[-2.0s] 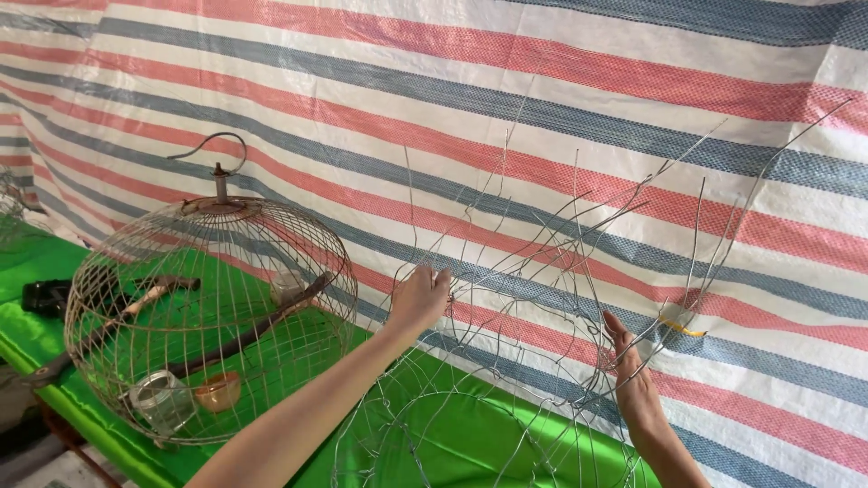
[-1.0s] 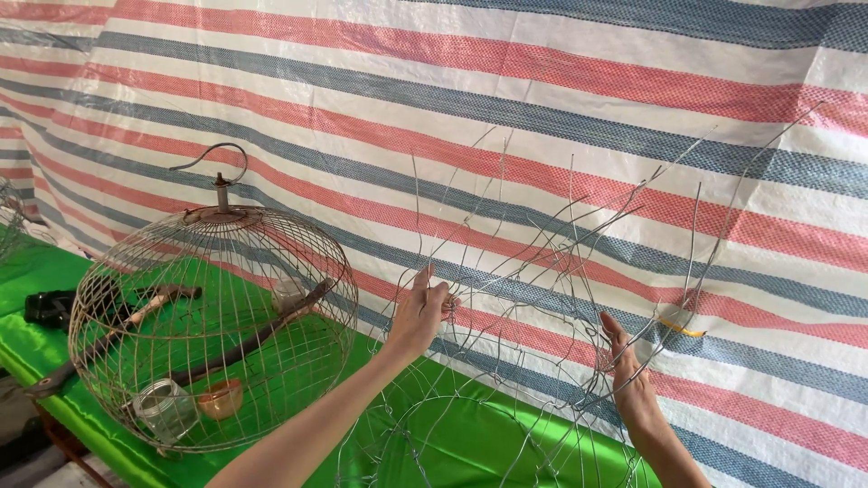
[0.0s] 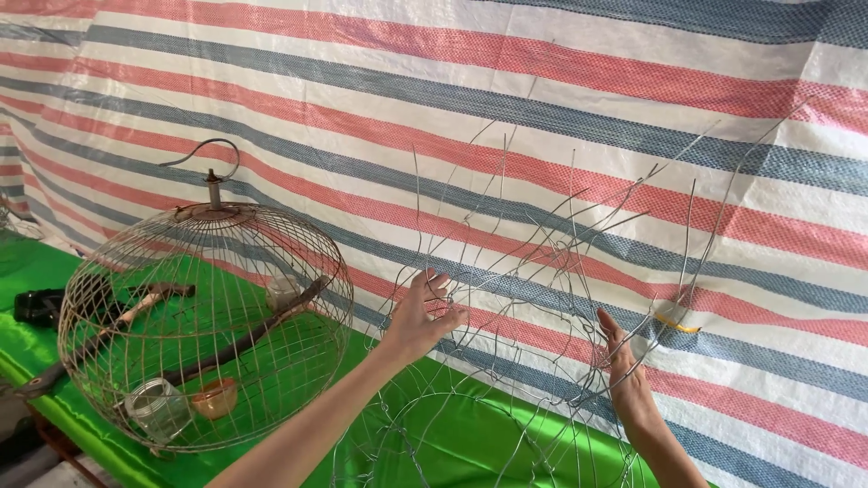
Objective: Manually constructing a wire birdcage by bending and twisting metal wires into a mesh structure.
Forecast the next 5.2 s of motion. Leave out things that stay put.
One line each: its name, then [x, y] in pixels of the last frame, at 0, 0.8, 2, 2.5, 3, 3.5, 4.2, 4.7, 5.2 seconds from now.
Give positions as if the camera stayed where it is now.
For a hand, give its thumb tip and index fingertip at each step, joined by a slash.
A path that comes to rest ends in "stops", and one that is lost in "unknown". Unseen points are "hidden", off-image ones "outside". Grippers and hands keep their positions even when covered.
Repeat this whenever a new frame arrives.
unfinished silver wire cage frame: [505, 373] [499, 376] [507, 372] [506, 370] [507, 362] [508, 365] [516, 382] [527, 394] [526, 393]
left hand: [471, 314]/[434, 269] [432, 279]/[422, 273] [438, 298]/[446, 319] [437, 298]/[446, 314] [438, 297]/[446, 316] [438, 299]/[446, 316] [444, 304]/[444, 305] [556, 386]/[562, 372] [597, 371]/[599, 370]
right hand: [623, 335]/[601, 310] [632, 333]/[625, 306] [616, 337]/[611, 331] [626, 324]/[612, 322] [601, 318]/[594, 314] [599, 319]/[599, 311] [634, 357]/[644, 348] [637, 403]/[625, 392] [627, 399]/[621, 377]

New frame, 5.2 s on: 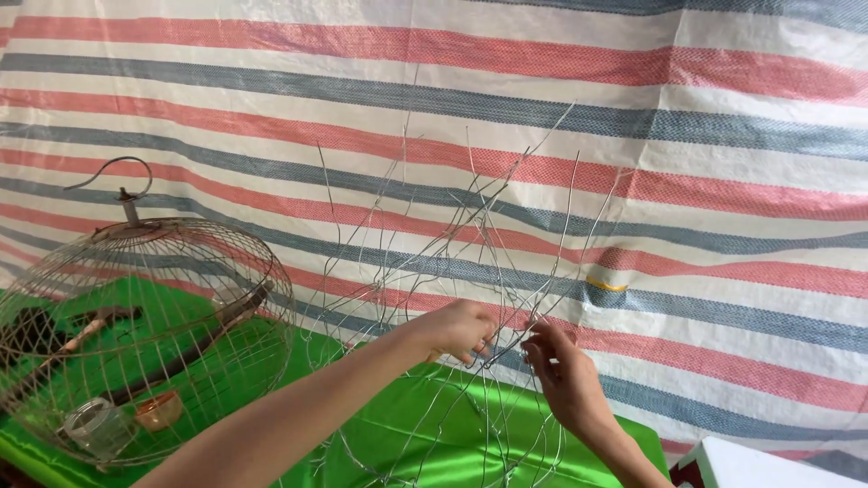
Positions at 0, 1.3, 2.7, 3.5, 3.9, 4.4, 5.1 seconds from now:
unfinished silver wire cage frame: [437, 359] [432, 367] [425, 358] [424, 358] stops
left hand: [489, 329]/[497, 329] [477, 373]/[479, 367] [451, 354]/[476, 329] [380, 327]/[371, 299] [476, 384]/[476, 336] [473, 363]/[456, 369] [475, 372]/[462, 374]
right hand: [530, 352]/[526, 334] [506, 386]/[502, 377] [514, 367]/[500, 352] [490, 371]/[494, 344] [495, 364]/[500, 347] [495, 356]/[503, 346] [493, 366]/[494, 330]

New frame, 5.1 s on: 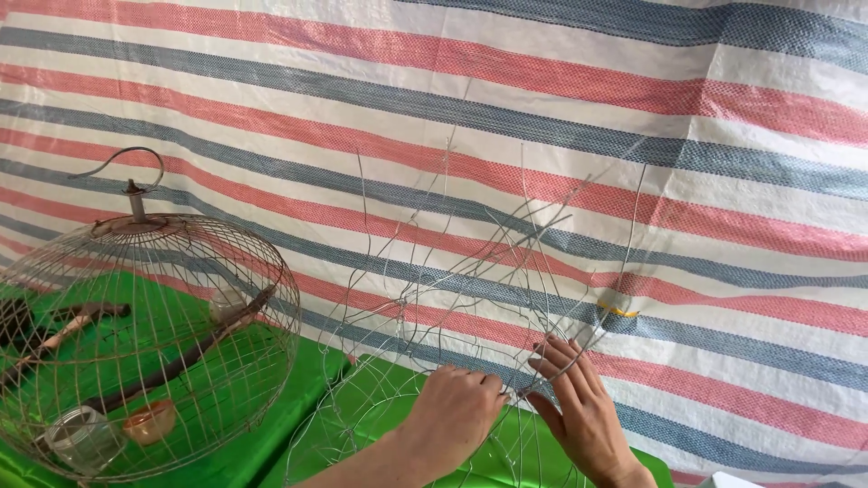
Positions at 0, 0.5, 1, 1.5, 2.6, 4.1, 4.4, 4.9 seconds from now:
unfinished silver wire cage frame: [445, 380] [446, 382] [445, 382] [449, 384] [457, 379] [447, 389] stops
left hand: [506, 401]/[492, 402] [508, 402]/[493, 406] [505, 403]/[491, 403] [510, 402]/[503, 405] [358, 308]/[351, 281] [351, 345]/[335, 331] [337, 357]/[322, 339] [335, 364]/[330, 368]
right hand: [525, 395]/[530, 357] [536, 382]/[536, 349] [541, 386]/[532, 353] [586, 375]/[540, 339] [587, 369]/[593, 356] [603, 364]/[612, 330] [613, 408]/[618, 382] [572, 413]/[595, 374]

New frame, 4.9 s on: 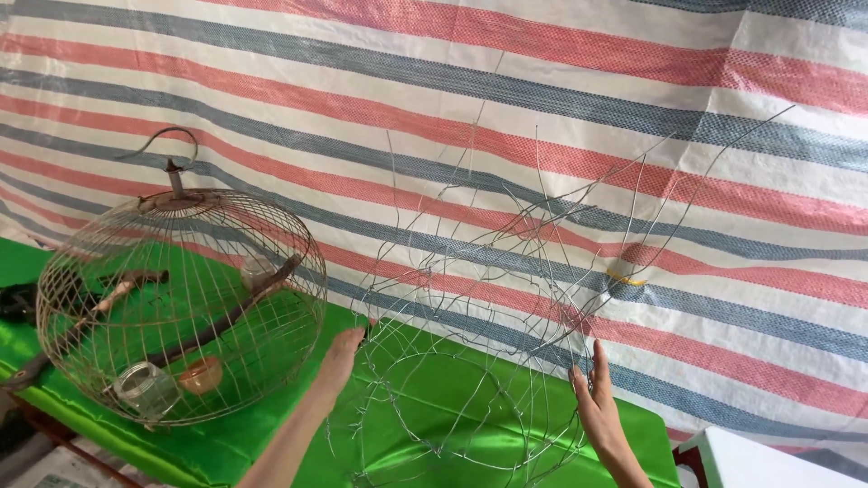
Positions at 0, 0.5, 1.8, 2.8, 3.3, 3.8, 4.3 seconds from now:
right hand: [576, 373]/[599, 339] [554, 331]/[575, 289] [557, 280]/[536, 306] [547, 283]/[531, 297] [547, 280]/[529, 297] [546, 274]/[539, 322] [546, 281]/[538, 319]

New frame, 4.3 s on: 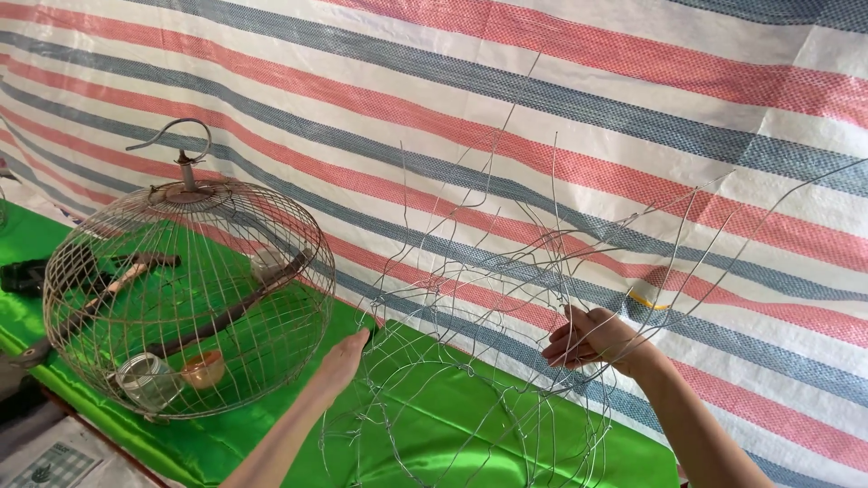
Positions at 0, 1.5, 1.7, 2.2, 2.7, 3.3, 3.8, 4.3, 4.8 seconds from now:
unfinished silver wire cage frame: [475, 359] [477, 362] [481, 368] [482, 377] stops
left hand: [366, 330]/[366, 331] [377, 313]/[364, 323] [377, 311]/[351, 305] [529, 388]/[532, 359] [555, 347]/[563, 346] [567, 340]/[576, 357] [555, 355]/[550, 364] [531, 395]/[539, 389] [539, 388]/[535, 391]
right hand: [563, 305]/[551, 343] [579, 296]/[547, 332] [588, 320]/[562, 335] [608, 384]/[600, 364] [597, 352]/[581, 354] [589, 352]/[572, 336] [583, 359]/[571, 345] [570, 397]/[555, 373] [562, 386]/[553, 383]

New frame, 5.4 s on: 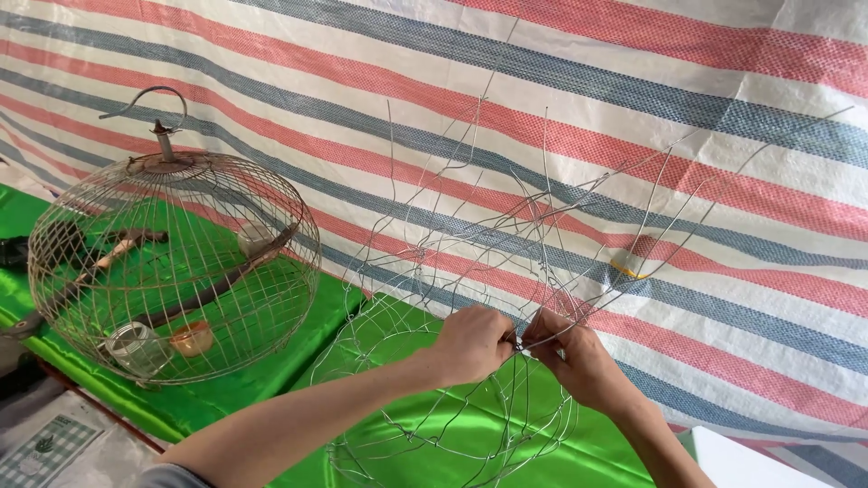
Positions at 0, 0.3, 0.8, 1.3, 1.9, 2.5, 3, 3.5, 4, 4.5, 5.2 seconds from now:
left hand: [505, 345]/[497, 354] [509, 346]/[501, 354] [504, 344]/[513, 330] [516, 331]/[523, 335] [506, 333]/[510, 333] [525, 257]/[517, 285] [487, 254]/[488, 275] [493, 342]/[497, 339] [490, 344]/[494, 351] [498, 341]/[511, 343] [517, 350]/[507, 342]
right hand: [531, 347]/[530, 349] [533, 347]/[530, 349] [535, 345]/[522, 327] [557, 325]/[532, 310] [537, 303]/[521, 306] [514, 309]/[522, 339] [510, 311]/[505, 315] [517, 312]/[526, 277] [521, 317]/[536, 314] [534, 306]/[526, 316] [533, 282]/[522, 288]

